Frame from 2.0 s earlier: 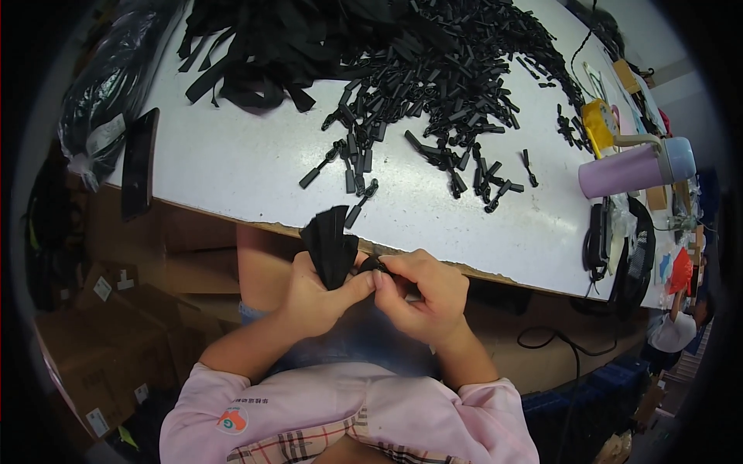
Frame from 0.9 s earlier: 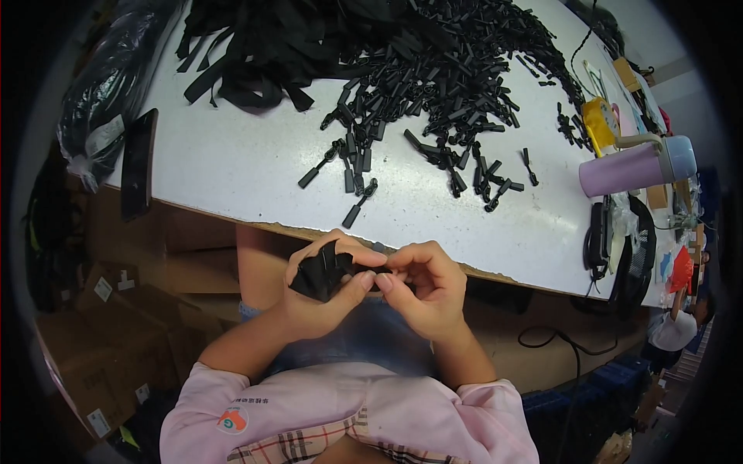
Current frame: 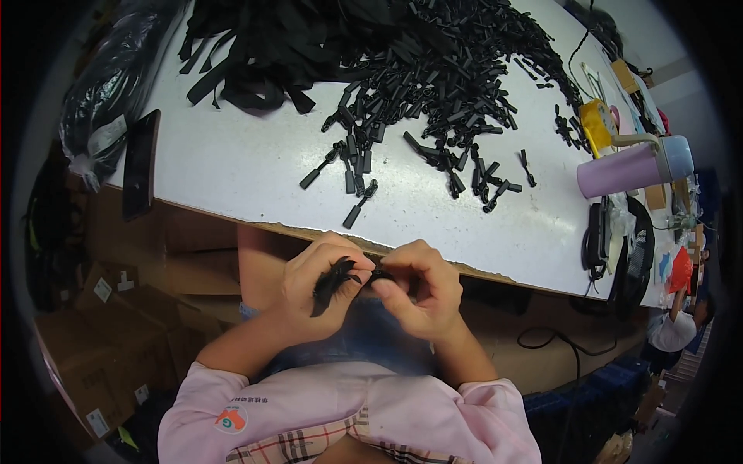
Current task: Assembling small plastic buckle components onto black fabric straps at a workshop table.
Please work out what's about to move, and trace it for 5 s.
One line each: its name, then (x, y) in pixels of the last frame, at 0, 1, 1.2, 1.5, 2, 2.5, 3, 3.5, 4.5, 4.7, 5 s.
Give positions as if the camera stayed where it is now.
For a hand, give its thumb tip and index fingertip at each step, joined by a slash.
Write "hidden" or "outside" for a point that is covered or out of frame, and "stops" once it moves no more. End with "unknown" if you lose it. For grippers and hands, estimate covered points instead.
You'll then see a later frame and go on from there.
bundle of black fabric straps: (332, 282) (328, 245) (321, 245) (329, 252) (325, 254) (382, 256) (351, 242) (339, 246) (335, 247) (336, 249) (345, 263)
small black plastic buckle: hidden hidden hidden hidden hidden (450, 203) (397, 236) (385, 242) (384, 247) stops
left hand: (368, 275)/(364, 258) (369, 285)/(363, 260) (371, 268)/(363, 258) (375, 268)/(377, 259) (363, 265)/(367, 258) (397, 272)/(401, 262) (387, 260)/(383, 243) (380, 261)/(379, 251) (376, 264)/(383, 251) (374, 262)/(380, 248) (376, 272)/(381, 258)
right hand: (384, 277)/(389, 268) (370, 288)/(381, 275) (381, 273)/(383, 272) (386, 271)/(383, 272) (400, 256)/(403, 240) (460, 223)/(465, 212) (412, 253)/(414, 240) (400, 255)/(402, 238) (391, 267)/(391, 262) (385, 272)/(384, 265) (394, 273)/(385, 272)

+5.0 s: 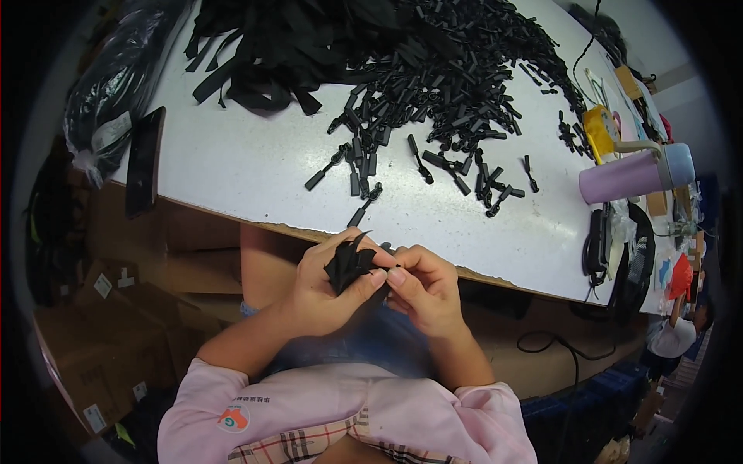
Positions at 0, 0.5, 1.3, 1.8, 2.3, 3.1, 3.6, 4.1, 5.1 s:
bundle of black fabric straps: (348, 264) (340, 268) (346, 275) (300, 244) (290, 219) (210, 176) (211, 169) (219, 149) (387, 108)
small black plastic buckle: (387, 252) (384, 267) (385, 272) hidden hidden hidden hidden hidden hidden
left hand: (379, 274)/(384, 260) (377, 280)/(375, 269) (380, 280)/(381, 272) (346, 243)/(340, 245) (295, 183)/(305, 201) (244, 180)/(267, 209) (239, 173)/(255, 196) (226, 127)/(238, 143) (383, 47)/(402, 58)
right hand: (396, 275)/(388, 274) (391, 279)/(395, 260) (394, 280)/(398, 267) (348, 308)/(370, 307) (327, 301)/(325, 262) (403, 407)/(307, 345) outside (350, 61)/(396, 14) (395, 143)/(389, 135)

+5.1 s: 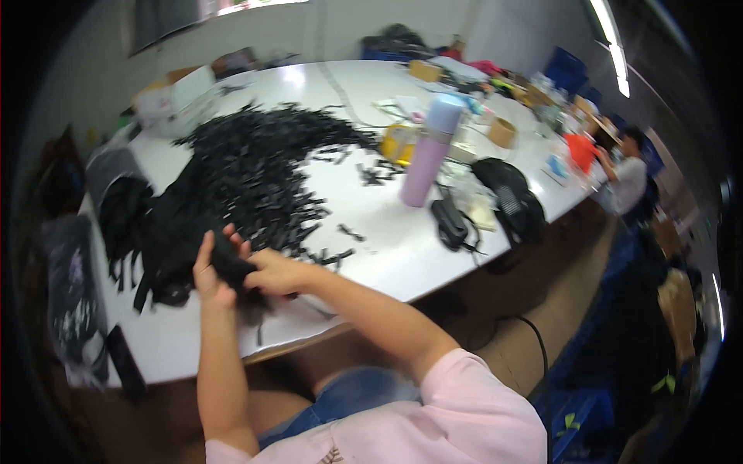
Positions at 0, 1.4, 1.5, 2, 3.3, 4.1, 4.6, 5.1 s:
bundle of black fabric straps: (232, 267) (178, 260) (192, 258) (217, 283) (267, 352) (273, 365) (288, 367) (221, 356)
left hand: (208, 234)/(223, 231) (195, 237)/(200, 227) (190, 240)/(195, 237) (244, 302)/(246, 291) (292, 378)/(299, 356) (314, 384)/(316, 370) (318, 392)/(323, 379) (240, 353)/(240, 340)
right hand: (248, 284)/(245, 281) (175, 251)/(180, 214) (197, 250)/(200, 212) (231, 275)/(227, 275) (275, 303)/(262, 287) (280, 360)/(259, 339) (307, 282)/(298, 288) (235, 345)/(224, 336)

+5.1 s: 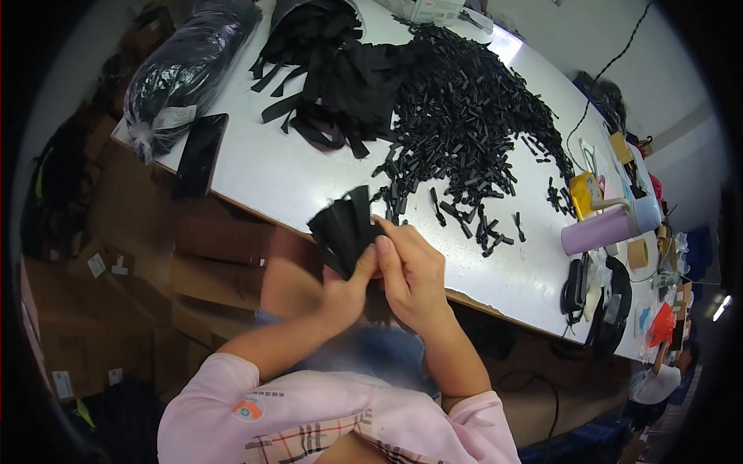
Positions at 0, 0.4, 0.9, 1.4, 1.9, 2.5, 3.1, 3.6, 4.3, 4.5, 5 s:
bundle of black fabric straps: (348, 234) (288, 223) (297, 205) (311, 170) (298, 157) (340, 155) (370, 141) (365, 140) (361, 145) (365, 144) (350, 178)
black fabric strap: hidden hidden (367, 127) (356, 180) (423, 152) (379, 151) hidden hidden hidden hidden hidden
left hand: (372, 247)/(377, 234) (322, 233)/(325, 221) (328, 212)/(334, 202) (338, 155)/(342, 157) (299, 126)/(318, 131) (353, 123)/(356, 116) (383, 138)/(389, 124) (371, 134)/(381, 131) (367, 127)/(384, 127) (365, 123)/(371, 120) (353, 142)/(368, 150)
right hand: (384, 240)/(377, 220) (326, 123)/(340, 103) (397, 140)/(398, 133) (383, 202)/(379, 174) (469, 142)/(477, 131) (395, 166)/(394, 160) (413, 136)/(411, 134) (406, 150)/(409, 140) (391, 166)/(395, 164) (383, 166)/(379, 170) (369, 237)/(402, 175)

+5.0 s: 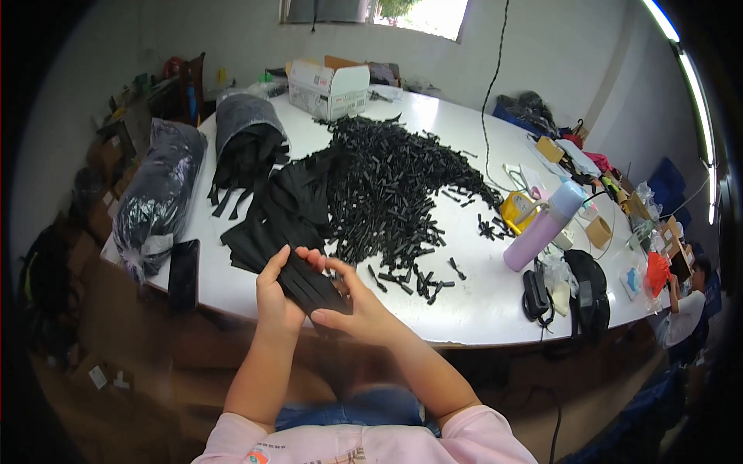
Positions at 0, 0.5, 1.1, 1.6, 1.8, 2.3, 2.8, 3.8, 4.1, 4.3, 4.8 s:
bundle of black fabric straps: (293, 274) (312, 296) (327, 324) (335, 332) (334, 330) (335, 325) (337, 326) (338, 335) (324, 328) (323, 328) (331, 329)
left hand: (288, 248)/(300, 250) (305, 270)/(316, 269) (347, 343)/(354, 339) (352, 357)/(361, 349) (346, 352)/(360, 348) (348, 344)/(358, 344) (354, 345)/(362, 344) (359, 363)/(365, 337) (347, 349)/(348, 344) (347, 344)/(350, 344) (348, 349)/(354, 351)
right hand: (316, 313)/(331, 261) (335, 341)/(345, 307) (376, 314)/(397, 279) (382, 325)/(381, 315) (372, 333)/(377, 318) (367, 334)/(370, 319) (360, 333)/(362, 324) (355, 340)/(360, 334) (359, 337)/(364, 319) (392, 307)/(410, 274) (370, 349)/(358, 330)

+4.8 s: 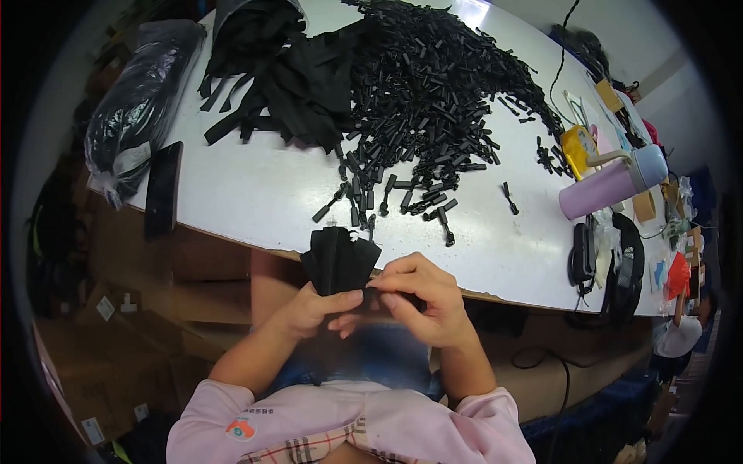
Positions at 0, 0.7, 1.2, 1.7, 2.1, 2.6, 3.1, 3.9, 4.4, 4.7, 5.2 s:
bundle of black fabric straps: (339, 264) (332, 263) (347, 270) (312, 264) (309, 290) (352, 336) (342, 254) (360, 294) (336, 264) (322, 256) (342, 267)
left hand: (359, 292)/(367, 293) (355, 268)/(367, 284) (373, 296)/(378, 279) (339, 258)/(352, 267) (325, 292)/(340, 283) (360, 373)/(373, 284) (365, 293)/(374, 275) (367, 323)/(368, 314) (377, 317)/(374, 280) (351, 284)/(357, 275) (368, 306)/(377, 288)
right hand: (389, 299)/(376, 274) (395, 330)/(400, 324) (379, 269)/(383, 267) (340, 333)/(340, 250) (354, 336)/(341, 300) (373, 329)/(370, 315) (411, 282)/(452, 218) (545, 274)/(519, 264) (358, 296)/(353, 272) (411, 220)/(444, 176) (375, 285)/(381, 257)

